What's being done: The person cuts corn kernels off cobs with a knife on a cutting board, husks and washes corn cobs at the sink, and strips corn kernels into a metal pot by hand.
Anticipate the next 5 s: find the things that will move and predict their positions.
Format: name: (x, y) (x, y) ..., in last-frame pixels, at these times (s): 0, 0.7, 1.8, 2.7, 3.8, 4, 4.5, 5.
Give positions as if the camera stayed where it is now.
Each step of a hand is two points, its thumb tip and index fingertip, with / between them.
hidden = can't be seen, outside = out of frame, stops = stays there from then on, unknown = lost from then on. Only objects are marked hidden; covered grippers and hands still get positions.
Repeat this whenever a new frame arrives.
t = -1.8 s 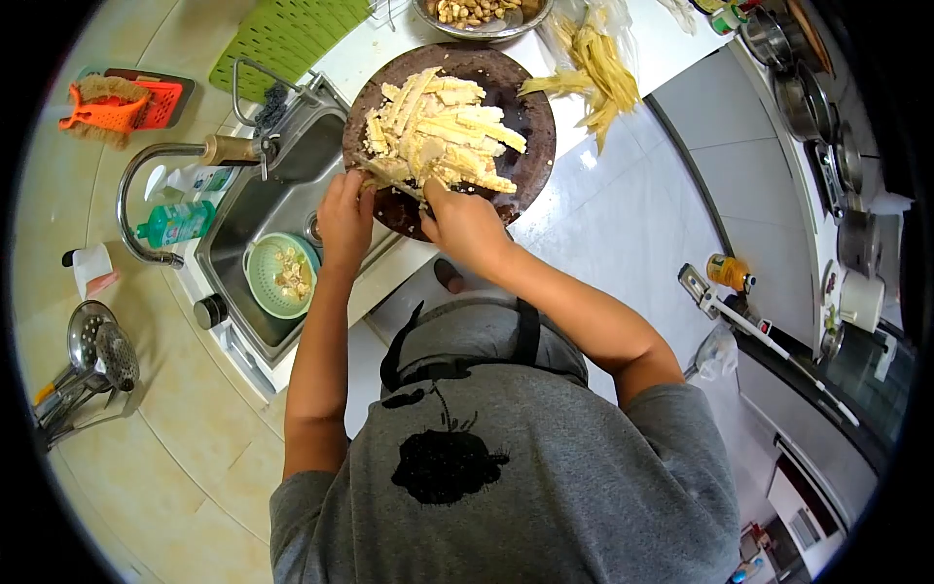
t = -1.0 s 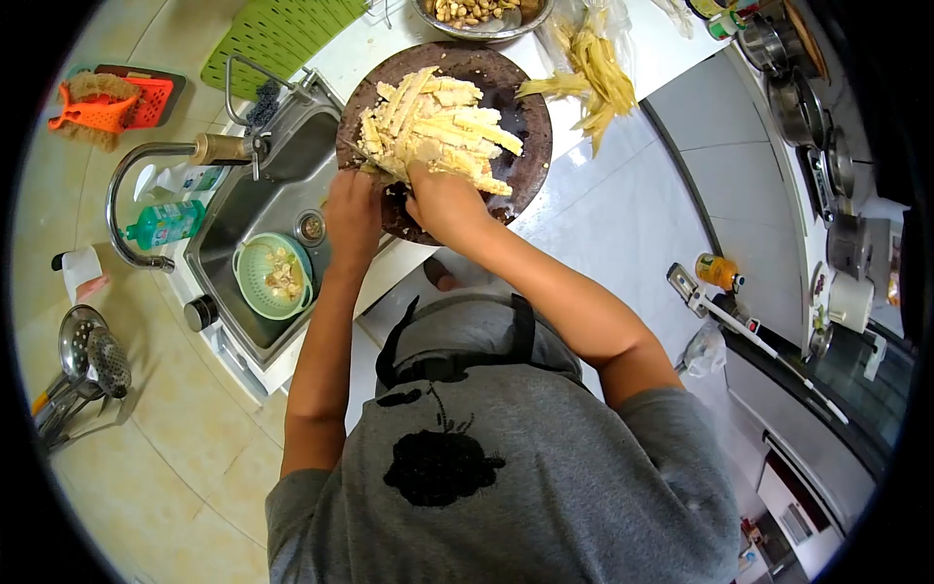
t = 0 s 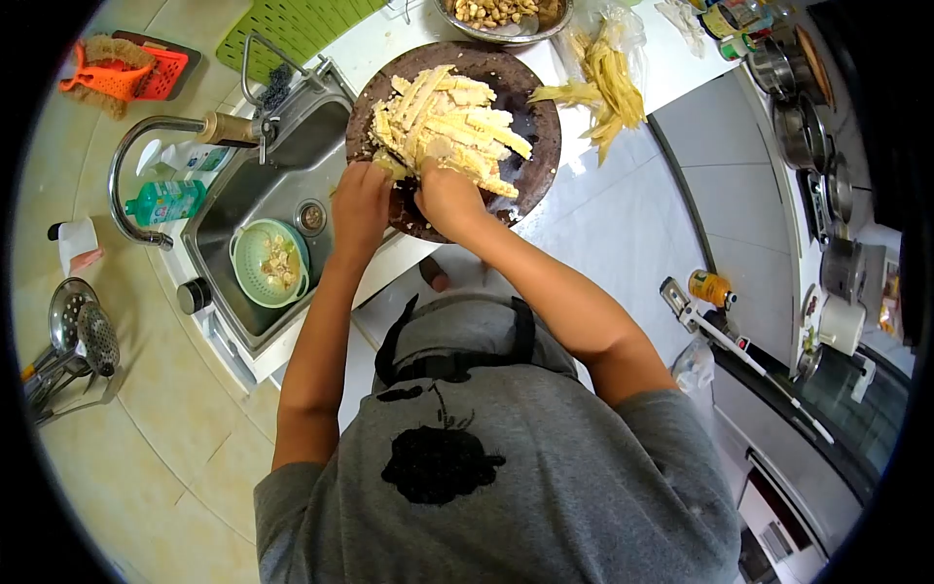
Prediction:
cleaver with black handle: (401, 162) (397, 151) (382, 189) (383, 173) (384, 182) (371, 172) (385, 171) (402, 160)
corn cob with attached husk: (390, 165) (392, 168) (372, 173) (367, 169) (370, 199) (372, 201) (376, 197) (367, 196)
left hand: (386, 182)/(382, 175) (388, 189)/(385, 179) (376, 190)/(363, 178) (371, 177)/(367, 159) (371, 205)/(364, 187) (374, 209)/(365, 193) (375, 203)/(372, 186) (354, 217)/(349, 195)
right hand: (426, 191)/(432, 179) (425, 186)/(432, 175) (422, 232)/(434, 215) (423, 213)/(429, 195) (425, 211)/(426, 205) (404, 198)/(409, 187) (415, 194)/(417, 186) (420, 190)/(436, 177)

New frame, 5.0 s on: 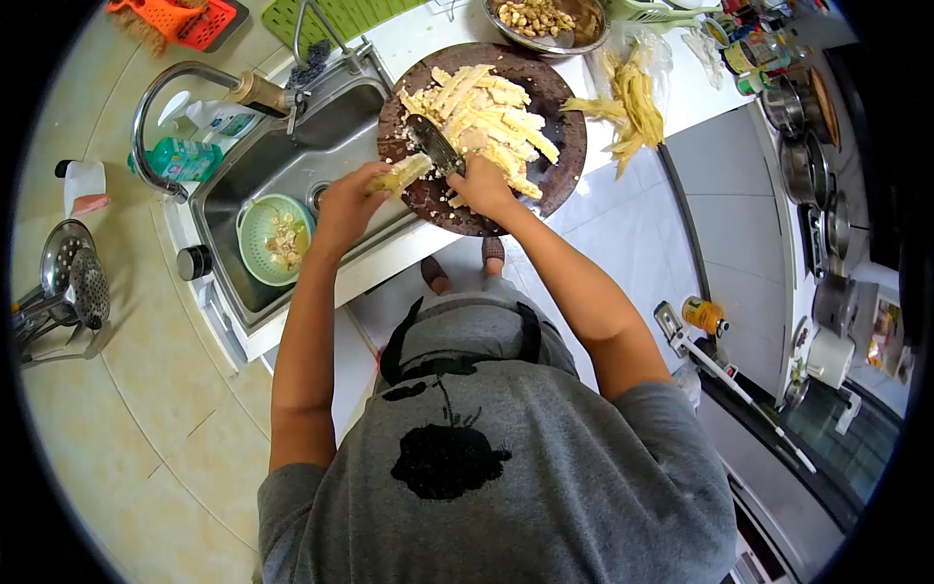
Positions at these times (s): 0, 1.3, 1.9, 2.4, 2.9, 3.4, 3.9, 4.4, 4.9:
cleaver with black handle: (436, 147) (425, 174) (430, 141) (426, 152) (402, 164) (410, 160) (403, 144) stops
corn cob with attached husk: (403, 174) (401, 178) (406, 166) (407, 167) (396, 155) (379, 168) (385, 164) (374, 163) (377, 163)
left hand: (386, 194)/(385, 170) (387, 191)/(389, 171) (387, 187)/(381, 172) (397, 177)/(388, 167) (376, 168)/(371, 161) (364, 169)/(363, 170) (384, 175)/(372, 160) (375, 166)/(358, 175) (361, 159)/(357, 189)
right hand: (451, 178)/(467, 168) (455, 215)/(465, 201) (450, 176)/(460, 166) (448, 187)/(457, 173) (435, 204)/(443, 190) (439, 194)/(446, 185) (428, 170)/(431, 168) (433, 178)/(435, 175) (432, 183)/(438, 175)

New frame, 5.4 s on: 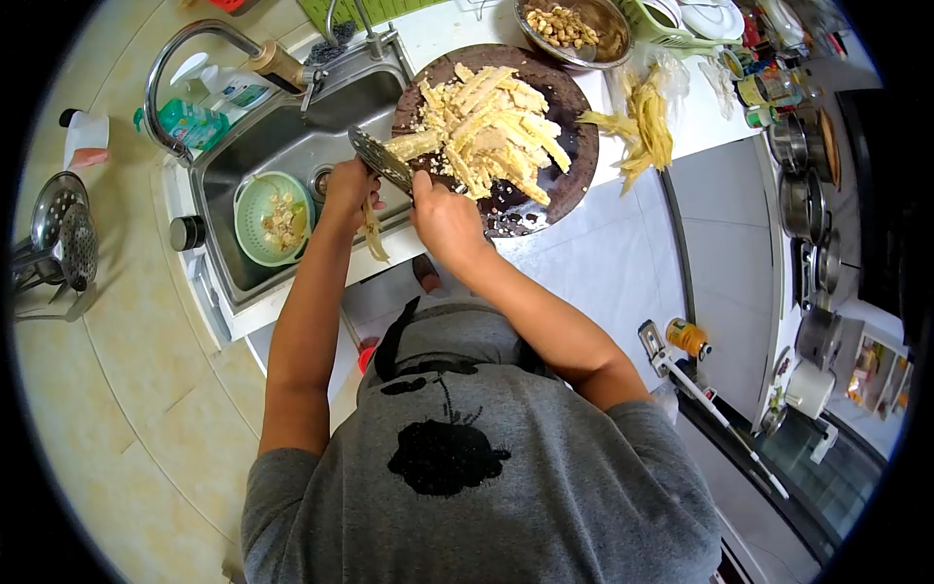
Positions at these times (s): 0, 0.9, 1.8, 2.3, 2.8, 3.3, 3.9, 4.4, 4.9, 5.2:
cleaver with black handle: (385, 164) (428, 140) (496, 140) (494, 145) (469, 167) (462, 169) (469, 152) (460, 126) (448, 117) (461, 129)
corn cob with attached husk: (406, 147) (412, 161) (419, 152) (433, 156) (419, 166) (412, 166) (431, 146) (443, 141) (447, 135) (430, 137)
left hand: (366, 148)/(379, 172) (390, 159)/(391, 186) (372, 188)/(374, 175) (395, 185)/(401, 157) (415, 170)/(403, 159) (390, 163)/(387, 166) (417, 130)/(409, 133) (428, 120)/(424, 122) (439, 125)/(433, 127) (409, 125)/(403, 127)
right hand: (422, 203)/(429, 193) (451, 171)/(454, 166) (509, 168)/(531, 162) (518, 180)/(527, 163) (489, 202)/(499, 189) (481, 206)/(489, 193) (490, 193)/(502, 185) (469, 164)/(484, 155) (456, 146)/(465, 137) (475, 168)/(486, 160)

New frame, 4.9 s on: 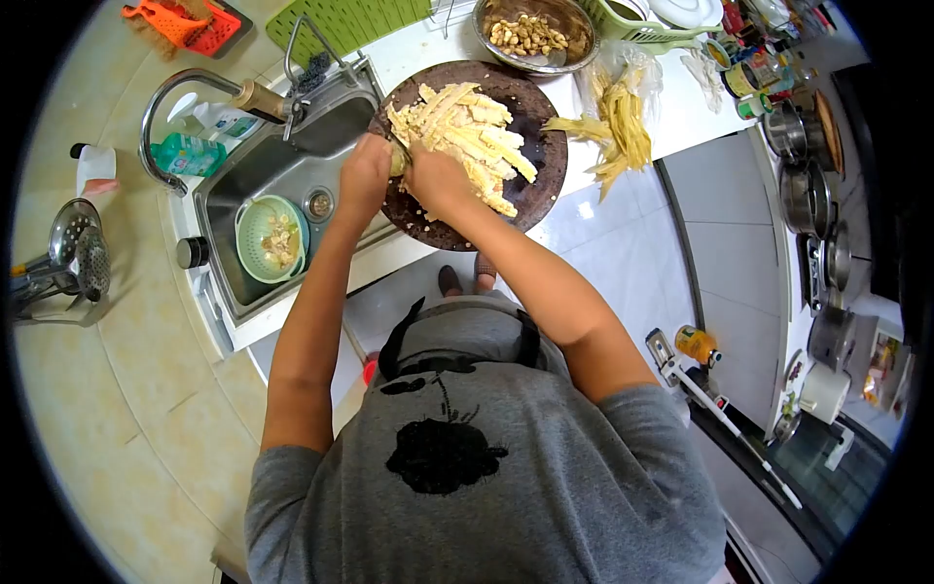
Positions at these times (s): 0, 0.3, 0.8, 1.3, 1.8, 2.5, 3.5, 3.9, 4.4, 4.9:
cleaver with black handle: (397, 140) (401, 152) (366, 142) (379, 154) (378, 142) (394, 140) (518, 102) (558, 97) stops
corn cob with attached husk: (395, 158) (383, 160) (376, 164) (370, 169) (364, 172) (352, 174) (383, 137) (527, 96) (636, 86) (656, 76)
left hand: (386, 149)/(383, 151) (362, 151)/(358, 153) (374, 157)/(370, 156) (353, 155)/(349, 157) (340, 166)/(346, 170) (335, 180)/(332, 174) (331, 162)/(338, 156) (477, 113)/(475, 110) (602, 96)/(599, 95) (639, 100)/(631, 90)
right hand: (409, 167)/(419, 157) (420, 187)/(432, 178) (378, 163)/(391, 156) (398, 187)/(412, 175) (395, 176)/(407, 171) (414, 178)/(433, 167) (537, 137)/(540, 120) (605, 119)/(611, 108) (668, 103)/(673, 73) (687, 88)/(686, 85)

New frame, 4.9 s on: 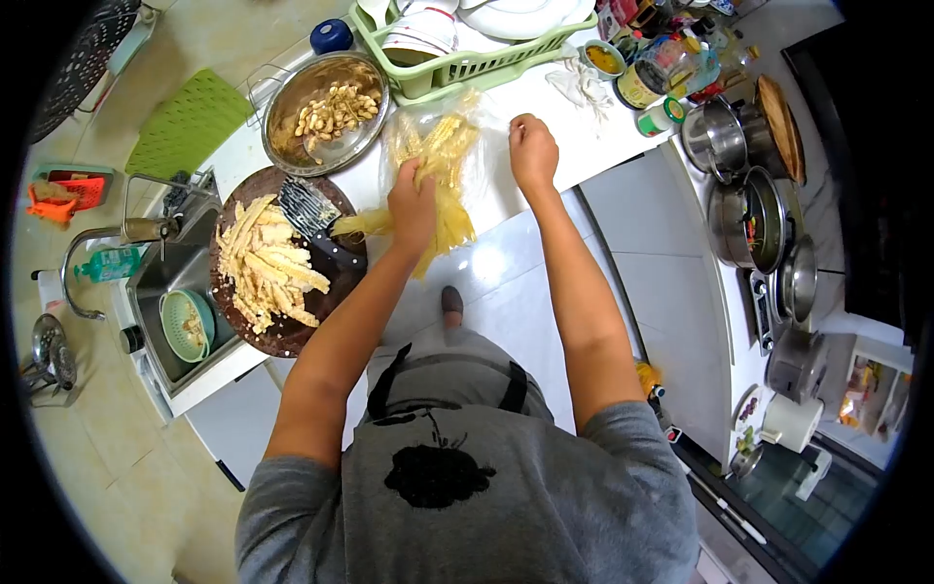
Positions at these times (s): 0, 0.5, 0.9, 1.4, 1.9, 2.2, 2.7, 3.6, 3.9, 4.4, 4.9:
corn cob with attached husk: (444, 137) (460, 125) (460, 125) hidden hidden hidden hidden hidden hidden hidden hidden
bunch of yellow corn husks: (447, 212) (447, 212) (420, 219) (437, 189) (464, 145) (405, 171) (405, 176) (457, 146) (456, 135) (477, 135) (490, 118)
clear plastic bag: (452, 153) (447, 155) (448, 167) (440, 179) (433, 168) (427, 165) (408, 170) (474, 146) (470, 146) (484, 149) (495, 130)
left hand: (426, 176)/(420, 163) (477, 194)/(474, 186) (385, 198)/(376, 195) (370, 187)/(376, 188) (383, 194)/(385, 194) (387, 183)/(383, 177) (348, 183)/(342, 166) (416, 142)/(414, 115) (403, 145)/(398, 133) (466, 208)/(487, 154) (495, 161)/(522, 130)
right hand: (516, 129)/(516, 126) (479, 193)/(499, 170) (425, 258)/(418, 206) (474, 191)/(478, 179) (488, 152)/(498, 150) (403, 215)/(406, 190) (441, 158)/(445, 135) (544, 104)/(572, 75) (479, 180)/(489, 172) (546, 187)/(549, 158) (698, 177)/(690, 179)

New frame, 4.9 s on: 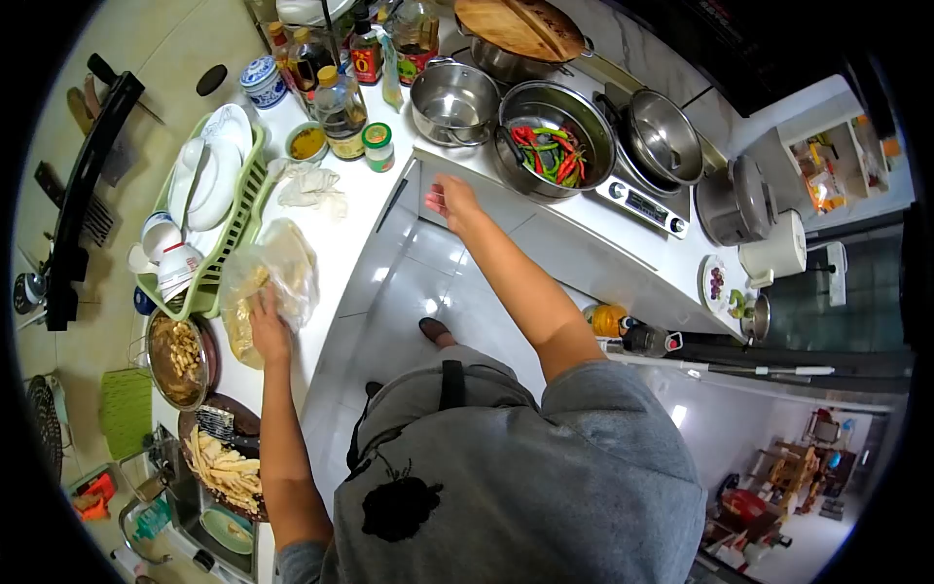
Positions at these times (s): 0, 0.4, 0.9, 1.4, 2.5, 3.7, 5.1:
clear plastic bag: (269, 286) (271, 265) (276, 264) (275, 262) (242, 333) stops
small two-handled steel pot: (454, 104) (453, 102) (450, 99) (446, 113) (284, 321) (243, 427) (256, 385)
left hand: (275, 319)/(270, 284) (296, 286)/(270, 254) (299, 326)/(273, 310) (306, 327)/(284, 313) (281, 507)/(262, 510) (229, 471)/(203, 474) (229, 469)/(204, 464)
right hand: (439, 172)/(437, 178) (462, 124)/(459, 136) (463, 125)/(457, 135) (455, 152)/(451, 158) (348, 390)/(343, 389) (266, 450)/(270, 453) (287, 434)/(289, 435)

